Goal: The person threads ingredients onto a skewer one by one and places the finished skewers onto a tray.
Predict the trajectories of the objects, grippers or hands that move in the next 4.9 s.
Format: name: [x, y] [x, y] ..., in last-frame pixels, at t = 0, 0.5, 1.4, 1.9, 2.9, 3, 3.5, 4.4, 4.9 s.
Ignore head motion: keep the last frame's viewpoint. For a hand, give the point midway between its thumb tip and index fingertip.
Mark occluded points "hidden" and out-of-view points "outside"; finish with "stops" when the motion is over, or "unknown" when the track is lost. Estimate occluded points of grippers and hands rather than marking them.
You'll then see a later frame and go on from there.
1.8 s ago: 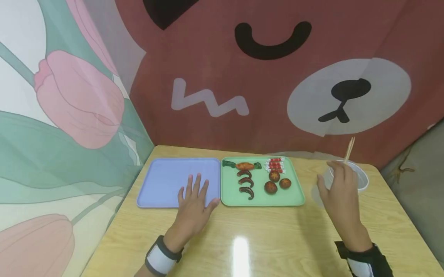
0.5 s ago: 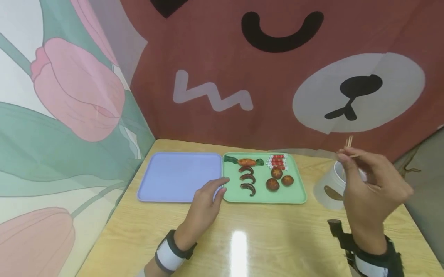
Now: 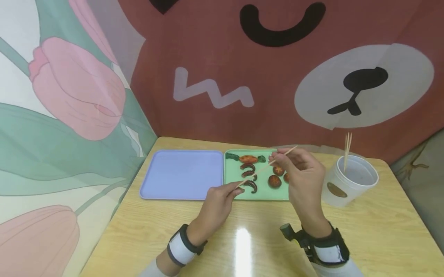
wooden skewer: [268, 166] [249, 164] [233, 172] [236, 174] [237, 173] [237, 174] [239, 171] [247, 174] [238, 175]
curved dark red tentacle piece: [253, 185] [253, 185] [247, 183] [268, 151] [265, 155] [265, 155] [264, 159] [236, 177] [226, 182]
left hand: [246, 188] [226, 189] [218, 191] [218, 192] [220, 190] [219, 190] [218, 188] [225, 186] [215, 191]
right hand: [280, 156] [254, 165] [253, 183] [270, 150] [269, 155] [269, 156] [264, 163] [238, 180] [249, 173]

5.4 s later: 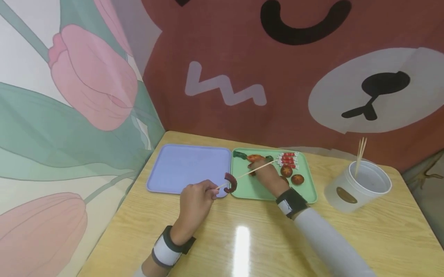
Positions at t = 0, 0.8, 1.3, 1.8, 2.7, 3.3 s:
curved dark red tentacle piece: [253, 172] [268, 152] [278, 153] [278, 154] [274, 156] hidden
right hand: [254, 174] [265, 153] [278, 154] [277, 157] [273, 159] unknown

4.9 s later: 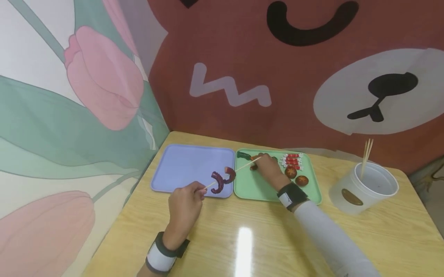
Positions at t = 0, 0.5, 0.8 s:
curved dark red tentacle piece: [255, 166] [257, 155] [266, 150]
right hand: [255, 167] [258, 157] [266, 153]

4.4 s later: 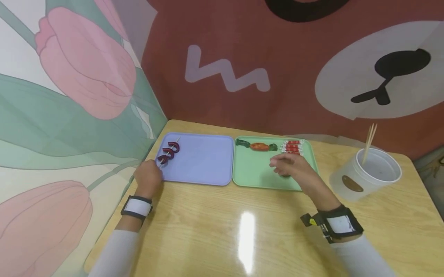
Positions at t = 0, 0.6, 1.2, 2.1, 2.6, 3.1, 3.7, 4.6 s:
wooden skewer: hidden hidden [368, 145] [415, 129] [383, 126] [284, 159] [252, 146] [248, 152]
round brown mushroom cap: [283, 172] [283, 172] [283, 172] [283, 172] [283, 172] [283, 172] [283, 172] [282, 154]
left hand: [156, 171] [157, 173] [156, 161] [174, 153] [227, 171] [260, 182] [240, 181] [231, 184]
right hand: [274, 162] [311, 158] [382, 131] [428, 114] [380, 126] [300, 149] [282, 164] [279, 157]

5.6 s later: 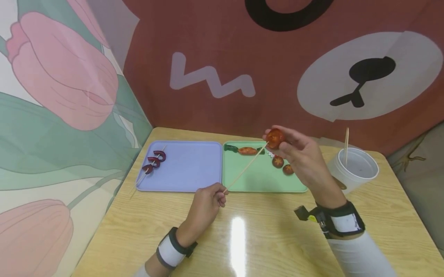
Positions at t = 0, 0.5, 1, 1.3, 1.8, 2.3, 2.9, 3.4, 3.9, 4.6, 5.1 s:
wooden skewer: [246, 168] [244, 168] [244, 166] [245, 166] [246, 166] [247, 163] [247, 161] [247, 160] [247, 150] [247, 149] [241, 157]
round brown mushroom cap: [275, 138] [275, 140] [277, 137] [277, 137] [274, 139] [270, 140] [268, 141] [270, 140] [257, 148] [241, 159] [236, 167]
left hand: [227, 195] [224, 193] [222, 193] [222, 193] [224, 192] [226, 190] [223, 190] [223, 188] [222, 183] [221, 182] [217, 186]

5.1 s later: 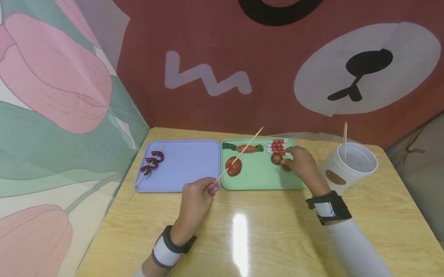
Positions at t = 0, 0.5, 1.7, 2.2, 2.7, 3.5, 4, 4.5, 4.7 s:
wooden skewer: [239, 156] [237, 159] [247, 165] [246, 164] [246, 157] [233, 158] [231, 159] stops
round brown mushroom cap: [234, 166] [232, 168] [240, 175] [239, 173] [241, 167] [228, 168] stops
round brown mushroom cap: [287, 166] [286, 164] [278, 138] [272, 138] [253, 151] [238, 153] stops
left hand: [215, 186] [213, 188] [220, 194] [219, 192] [222, 187] [210, 188] stops
right hand: [284, 156] [286, 168] [281, 136] [275, 136] [255, 150] [275, 156] [277, 161] [277, 162] [276, 157]

